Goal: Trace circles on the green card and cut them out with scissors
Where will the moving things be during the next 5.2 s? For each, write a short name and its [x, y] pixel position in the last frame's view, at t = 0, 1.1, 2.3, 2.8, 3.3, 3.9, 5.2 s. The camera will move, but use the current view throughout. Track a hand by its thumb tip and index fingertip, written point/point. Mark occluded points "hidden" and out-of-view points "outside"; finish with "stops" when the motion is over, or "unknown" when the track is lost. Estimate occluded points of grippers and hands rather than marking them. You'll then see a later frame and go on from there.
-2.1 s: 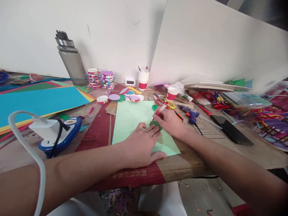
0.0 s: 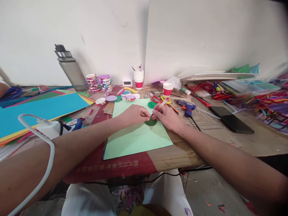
red and white pen: [160, 107] [160, 107] [154, 112] [154, 112] [153, 114] [155, 116] [162, 111]
left hand: [148, 120]/[150, 120] [148, 120]/[150, 123] [144, 116]/[146, 123] [141, 116]/[147, 123] [141, 117]/[146, 123] [147, 124]/[149, 123] [147, 122]/[150, 122]
right hand: [153, 112]/[154, 113] [154, 111]/[155, 113] [146, 118]/[148, 123] [146, 118]/[148, 123] [146, 120]/[149, 125] [149, 122]/[151, 125] [156, 118]/[159, 120]

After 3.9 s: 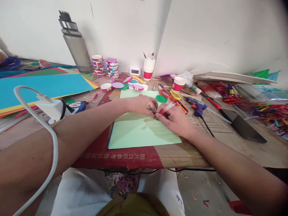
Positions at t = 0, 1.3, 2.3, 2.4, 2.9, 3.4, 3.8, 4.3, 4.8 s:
dark green circle template: [155, 115] [159, 115] [158, 115] [158, 114] [155, 111] [145, 91] [137, 84] [141, 87] [155, 99]
red and white pen: [166, 109] [173, 105] [180, 98] [180, 98] [181, 96] [180, 99] [167, 113] [163, 109] [180, 86]
left hand: [154, 117]/[155, 116] [154, 115]/[157, 115] [154, 116]/[157, 114] [154, 117]/[158, 114] [156, 113]/[156, 108] [148, 86]/[145, 87] [136, 78]/[135, 81] [142, 84]/[140, 82] [154, 102]/[157, 94]
right hand: [157, 115]/[159, 119] [165, 112]/[168, 115] [170, 104]/[171, 106] [170, 102]/[172, 106] [171, 101]/[171, 105] [172, 99]/[170, 106] [159, 115]/[153, 116] [156, 111]/[151, 112] [172, 82]/[166, 93]

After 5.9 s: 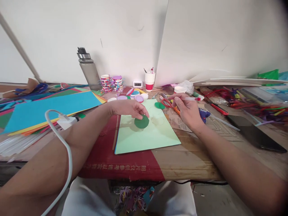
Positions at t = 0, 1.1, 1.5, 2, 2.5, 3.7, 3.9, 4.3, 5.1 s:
dark green circle template: [142, 122] [133, 95] [131, 95] [127, 91] [129, 92] [135, 116] [130, 126] [128, 128] [131, 130]
red and white pen: [184, 98] [173, 101] [168, 105] [164, 116] [161, 123] [160, 121] [160, 120] [168, 113] [185, 104]
light green card: [144, 125] [144, 125] [144, 125] [144, 125] [144, 125] [147, 119] stops
left hand: [143, 120]/[148, 119] [133, 90]/[133, 92] [132, 92]/[129, 94] [125, 87]/[124, 89] [129, 88]/[127, 91] [137, 116]/[137, 110] [133, 127]/[136, 122] [131, 127]/[131, 125] [129, 128]/[127, 126]
right hand: [176, 97]/[170, 100] [171, 103]/[171, 107] [165, 109]/[164, 110] [165, 117]/[160, 119] [157, 124]/[156, 126] [155, 121]/[151, 119] [156, 120]/[153, 119] [160, 114]/[158, 113] [179, 98]/[167, 102]

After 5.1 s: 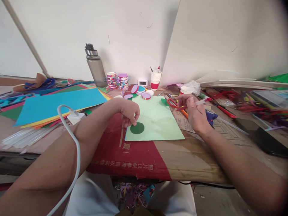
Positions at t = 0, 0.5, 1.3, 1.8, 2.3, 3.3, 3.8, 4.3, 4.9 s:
red and white pen: [194, 104] [175, 110] [165, 114] [165, 114] [165, 114] [155, 111] [156, 113] [158, 109] [160, 107]
left hand: [135, 126]/[133, 124] [135, 125]/[134, 124] [144, 119]/[135, 120] [148, 123]/[142, 126] [148, 130]/[142, 133] [148, 140]/[144, 139] [142, 130]/[141, 133] [132, 128]/[132, 135] [137, 130]/[135, 135]
right hand: [189, 98]/[176, 101] [172, 106]/[163, 114] [160, 113]/[155, 119] [160, 112]/[155, 120] [160, 112]/[155, 118] [149, 110]/[144, 113] [148, 113]/[144, 116] [150, 109]/[147, 112] [152, 105]/[150, 111]

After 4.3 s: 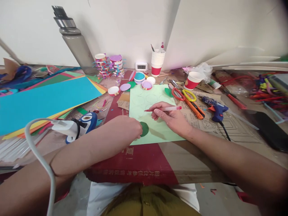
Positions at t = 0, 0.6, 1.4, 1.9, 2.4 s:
red and white pen: [163, 109] [166, 107] [181, 98] [173, 105] [169, 110]
left hand: [134, 130]/[135, 138] [140, 132]/[137, 138] [142, 128]/[140, 134] unknown
right hand: [155, 110]/[150, 112] [157, 106]/[154, 110] [172, 97]/[168, 99] [163, 105]/[160, 108] [158, 111]/[155, 114]

